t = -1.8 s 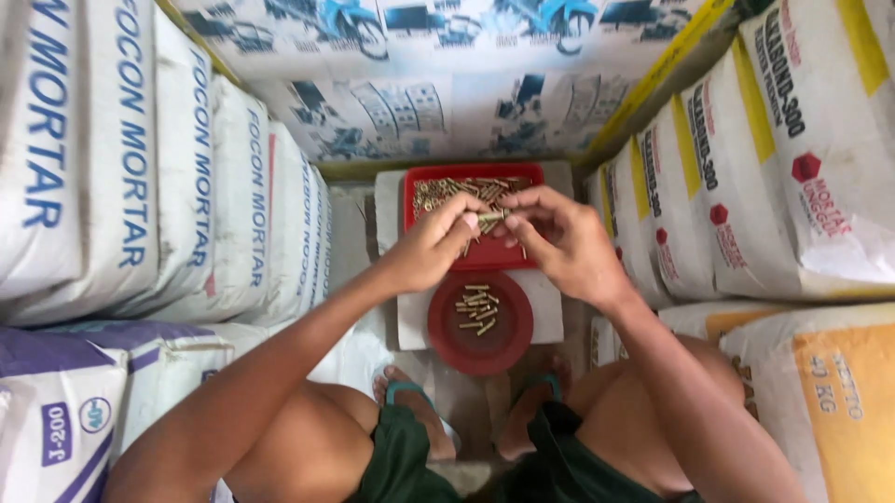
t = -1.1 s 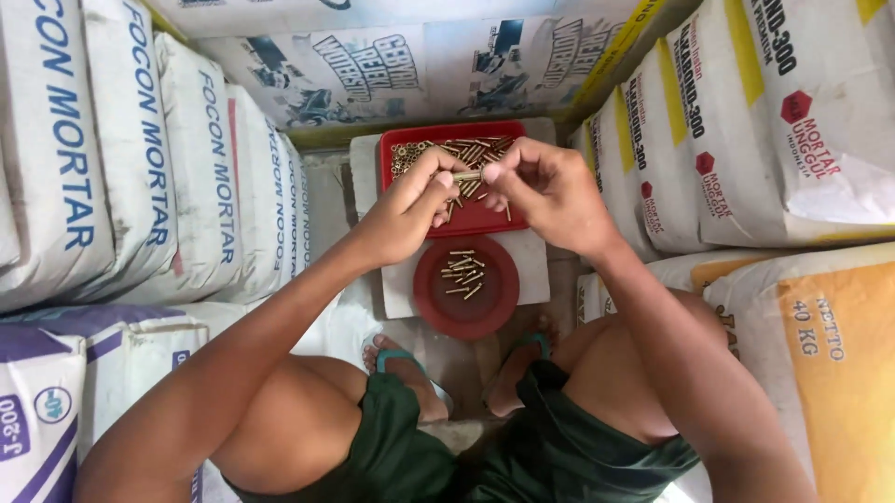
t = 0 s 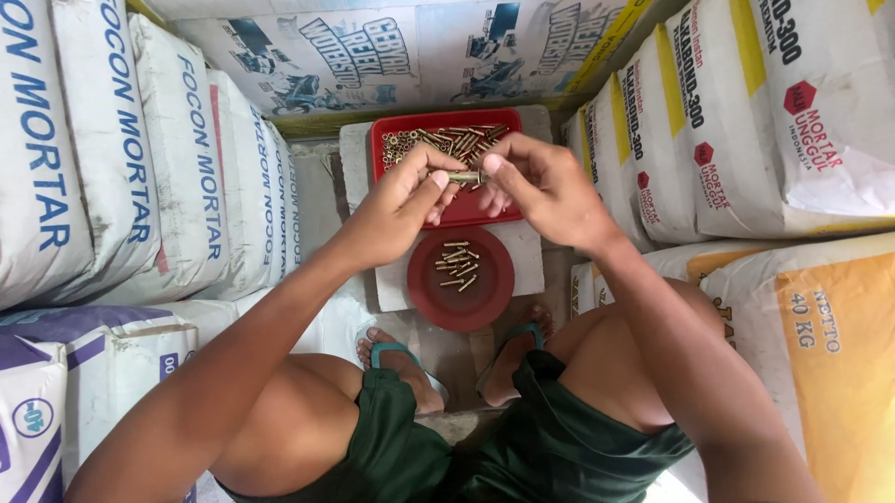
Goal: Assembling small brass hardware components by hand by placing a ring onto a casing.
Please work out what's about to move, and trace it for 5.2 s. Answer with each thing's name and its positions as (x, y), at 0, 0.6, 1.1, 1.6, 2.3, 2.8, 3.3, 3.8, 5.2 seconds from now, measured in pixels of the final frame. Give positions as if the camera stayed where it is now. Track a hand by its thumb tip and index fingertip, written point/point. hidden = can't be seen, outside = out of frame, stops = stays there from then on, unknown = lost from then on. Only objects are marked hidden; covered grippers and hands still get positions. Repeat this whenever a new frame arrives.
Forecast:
left hand: (436, 178)/(462, 167) (436, 176)/(463, 163) (439, 178)/(463, 164) (445, 180)/(465, 164) (450, 181)/(458, 171) (455, 181)/(462, 168) (452, 182)/(458, 169) (447, 174)/(460, 164) (447, 164)/(451, 197)
right hand: (492, 164)/(483, 177) (490, 178)/(494, 177) (499, 154)/(489, 181) (481, 192)/(482, 170) (484, 177)/(488, 182) (508, 148)/(502, 184) (489, 183)/(486, 169) stops

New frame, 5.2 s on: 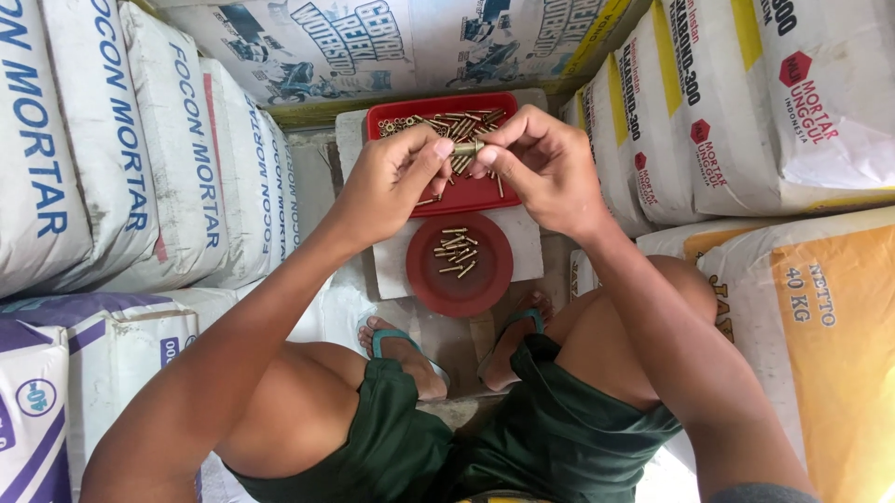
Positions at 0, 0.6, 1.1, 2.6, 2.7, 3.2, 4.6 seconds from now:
brass casing with fitted ring: (464, 148) (482, 143) (471, 184) hidden hidden hidden hidden
brass casing: hidden hidden hidden (432, 195) (432, 195) (429, 196) (441, 145)
left hand: (444, 143)/(449, 178) (460, 139)/(464, 167) (466, 191)/(463, 189) (419, 206)/(421, 201) (416, 203)/(418, 200) (416, 201)/(420, 200) (433, 169)/(433, 150)
right hand: (484, 157)/(486, 151) (500, 140)/(496, 149) (495, 179)/(491, 184) (447, 196)/(444, 183) (442, 197)/(440, 184) (439, 201)/(435, 191) (461, 154)/(458, 139)

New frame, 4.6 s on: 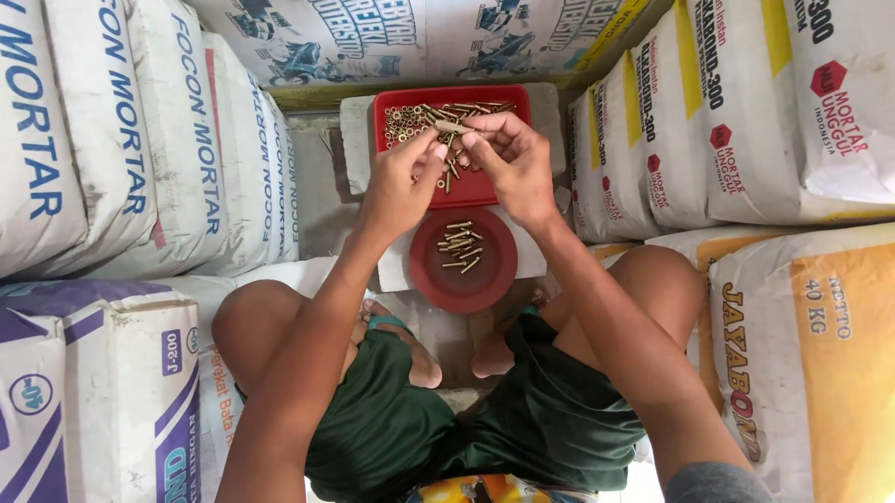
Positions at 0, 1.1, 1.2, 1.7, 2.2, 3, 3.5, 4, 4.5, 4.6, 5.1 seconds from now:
brass casing: (450, 127) (409, 93) (409, 87) (412, 87) (443, 137) (452, 156) (445, 153) (435, 132) (395, 97) (386, 95) (387, 105)
flat brass washer ring: hidden hidden hidden (441, 159) (470, 103) (459, 153) (453, 149) (442, 125) (400, 92) (392, 92) (395, 102)
left hand: (441, 152)/(440, 133) (406, 85)/(418, 108) (405, 82)/(420, 103) (405, 89)/(427, 101) (442, 142)/(445, 129) (447, 157)/(450, 143) (441, 155)/(446, 137) (425, 125)/(438, 136) (388, 100)/(407, 106) (382, 106)/(400, 105) (381, 109)/(410, 109)
right hand: (469, 138)/(467, 123) (426, 175)/(416, 160) (422, 179)/(414, 166) (429, 161)/(429, 158) (473, 119)/(485, 116) (464, 164)/(466, 146) (459, 160)/(457, 141) (449, 130)/(449, 113) (424, 160)/(416, 148) (412, 189)/(417, 190) (419, 198)/(425, 195)

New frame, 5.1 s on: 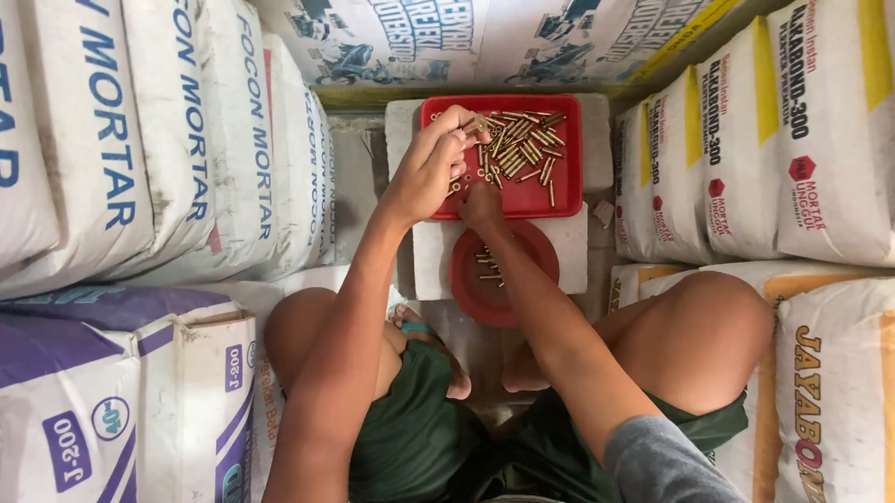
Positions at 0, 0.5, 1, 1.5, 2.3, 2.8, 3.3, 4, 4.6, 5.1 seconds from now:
brass casing: (473, 130) (518, 164) (529, 191) (521, 186) (502, 192) (513, 181) (520, 186) (509, 190) (531, 166) (538, 172)
flat brass washer ring: (478, 124) (522, 158) hidden hidden hidden hidden hidden hidden hidden hidden
small brass nut: hidden (573, 146) (543, 180) (537, 184) (520, 183) (525, 171) (531, 178) (530, 178) (557, 159) (560, 163)
left hand: (463, 131)/(492, 132) (512, 173)/(525, 160) (517, 199)/(526, 185) (515, 190)/(517, 174) (476, 156)/(496, 148) (507, 189)/(496, 146) (513, 188)/(506, 144) (504, 180)/(502, 140) (513, 179)/(530, 162) (520, 180)/(534, 169)
right hand: (460, 204)/(466, 201) (576, 158)/(589, 141) (545, 187)/(551, 169) (543, 184)/(545, 168) (518, 193)/(522, 181) (529, 180)/(529, 162) (539, 183)/(540, 173) (530, 185)/(539, 163) (558, 167)/(566, 149) (564, 172)/(574, 157)

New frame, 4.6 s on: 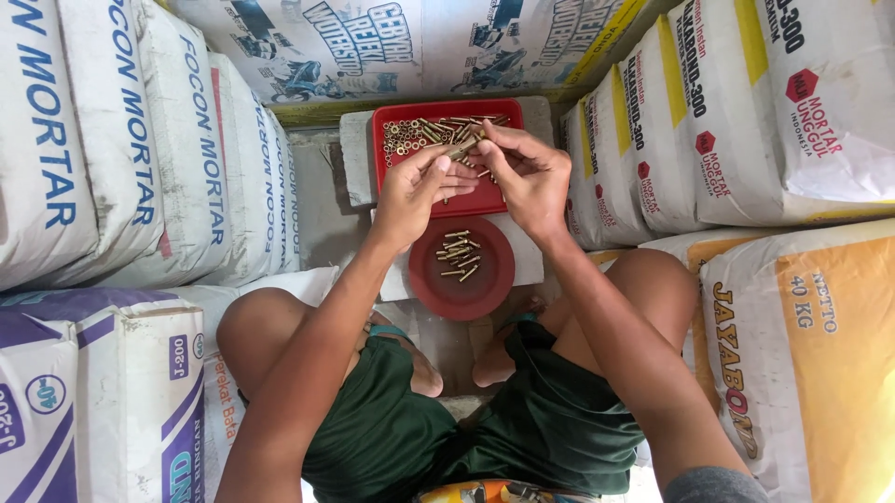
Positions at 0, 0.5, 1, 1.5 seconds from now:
right hand: (480, 145)/(485, 127) (488, 150)/(495, 135) (490, 150)/(490, 139) (496, 148)/(496, 162)

